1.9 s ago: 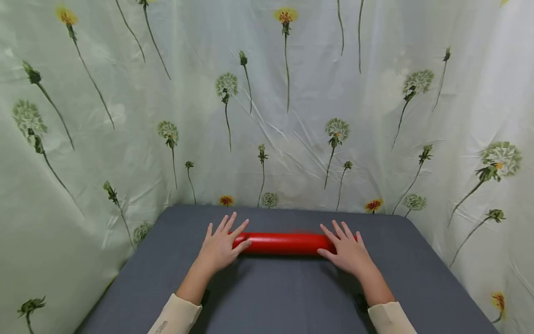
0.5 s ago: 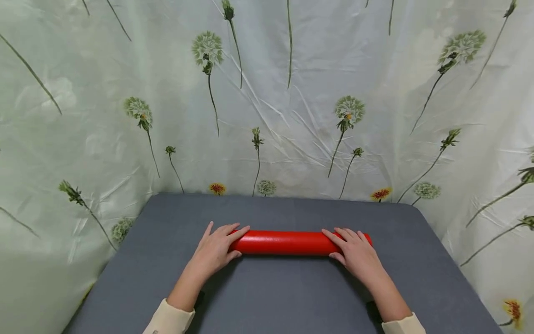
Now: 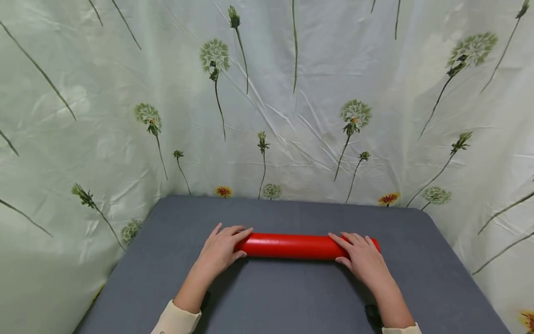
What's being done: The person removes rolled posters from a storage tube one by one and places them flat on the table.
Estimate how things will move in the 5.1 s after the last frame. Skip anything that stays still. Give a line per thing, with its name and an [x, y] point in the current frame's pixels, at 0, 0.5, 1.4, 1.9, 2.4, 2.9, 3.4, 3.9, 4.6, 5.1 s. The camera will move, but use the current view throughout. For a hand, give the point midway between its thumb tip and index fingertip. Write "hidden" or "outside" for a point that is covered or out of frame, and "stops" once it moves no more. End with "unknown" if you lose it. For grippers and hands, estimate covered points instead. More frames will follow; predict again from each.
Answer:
red storage tube: [300, 247] [305, 248] [310, 248] [317, 250] [323, 250] [323, 249] [327, 248] [330, 249] [335, 248] [336, 249]
left hand: [245, 244] [248, 247] [252, 248] [260, 255] [267, 258] [268, 258] [268, 258] [267, 252] [262, 257] [260, 258]
right hand: [332, 250] [336, 251] [343, 251] [351, 250] [356, 247] [334, 247] [299, 253] stops

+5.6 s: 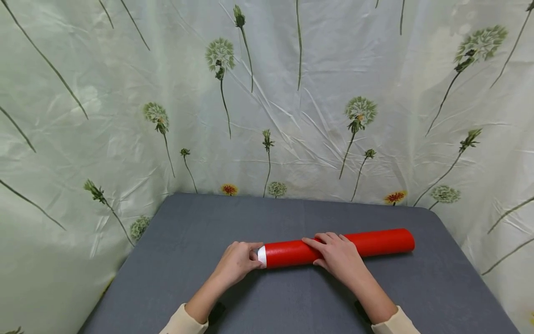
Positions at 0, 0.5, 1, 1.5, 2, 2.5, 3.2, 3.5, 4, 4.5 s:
red storage tube: [340, 248] [340, 249] [343, 248] [346, 250] [347, 251] [348, 250] [352, 249] [353, 249] [356, 249] [359, 249]
left hand: [262, 258] [257, 261] [253, 261] [250, 264] [246, 264] [242, 265] [238, 265] [236, 266] [233, 267] [231, 269]
right hand: [306, 254] [307, 254] [309, 255] [312, 256] [314, 256] [315, 256] [320, 256] [321, 256] [324, 255] [327, 255]

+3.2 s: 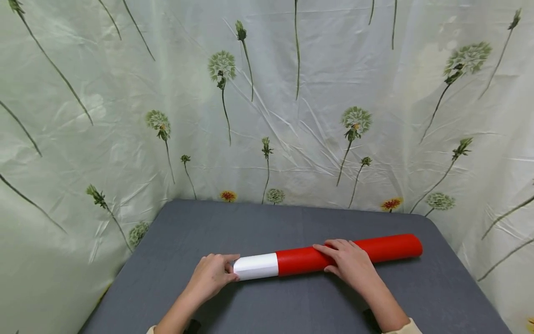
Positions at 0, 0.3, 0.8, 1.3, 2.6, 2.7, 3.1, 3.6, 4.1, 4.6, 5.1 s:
red storage tube: [350, 254] [351, 254] [354, 254] [357, 254] [358, 255] [359, 255] [359, 256] [361, 256] [364, 255] [366, 254] [369, 254]
left hand: [237, 270] [235, 270] [232, 272] [230, 273] [221, 277] [220, 278] [219, 280] [215, 278] [212, 279] [209, 280] [207, 281]
right hand: [318, 261] [319, 261] [322, 260] [326, 260] [328, 261] [328, 262] [329, 262] [331, 261] [333, 260] [336, 260] [338, 260]

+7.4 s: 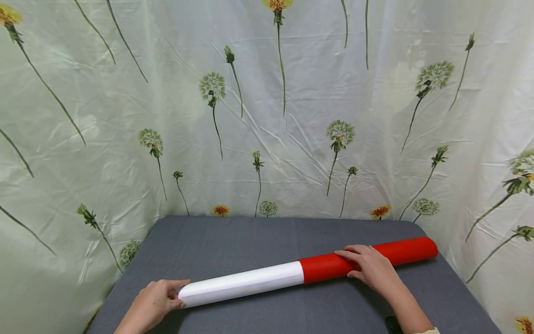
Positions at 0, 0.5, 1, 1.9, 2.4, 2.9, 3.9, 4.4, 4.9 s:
red storage tube: [370, 259] [371, 259] [373, 258] [374, 258] [377, 258] [378, 258] [379, 259] [381, 263] [380, 272]
white rolled poster: [242, 284] [241, 284] [242, 282] [238, 283] [237, 284] [235, 283] [233, 291] [236, 297] [240, 298]
left hand: [185, 298] [183, 298] [181, 297] [173, 299] [169, 299] [164, 299] [158, 298] [163, 294] [168, 290]

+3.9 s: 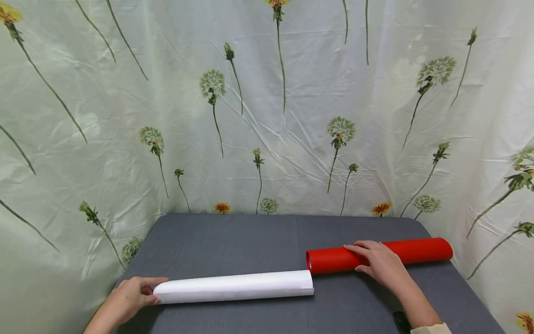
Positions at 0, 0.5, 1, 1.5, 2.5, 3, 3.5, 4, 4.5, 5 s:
red storage tube: [380, 256] [381, 260] [380, 268] stops
white rolled poster: [234, 288] [237, 293] [241, 295] [242, 296] stops
left hand: [160, 294] [165, 290] [170, 286] [171, 285] [182, 286] [195, 295] stops
right hand: [349, 261] [343, 259] [338, 257] [337, 258] [356, 261] [381, 268] [392, 271] [394, 275] stops

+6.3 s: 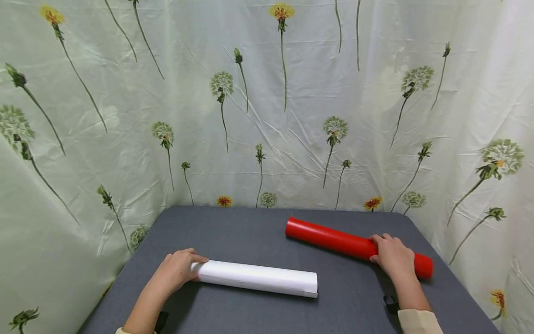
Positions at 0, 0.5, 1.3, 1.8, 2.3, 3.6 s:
red storage tube: [358, 247] [347, 241] [326, 234] [314, 229] [304, 227] [293, 226]
right hand: [371, 251] [359, 245] [339, 236] [327, 231] [317, 228] [306, 228]

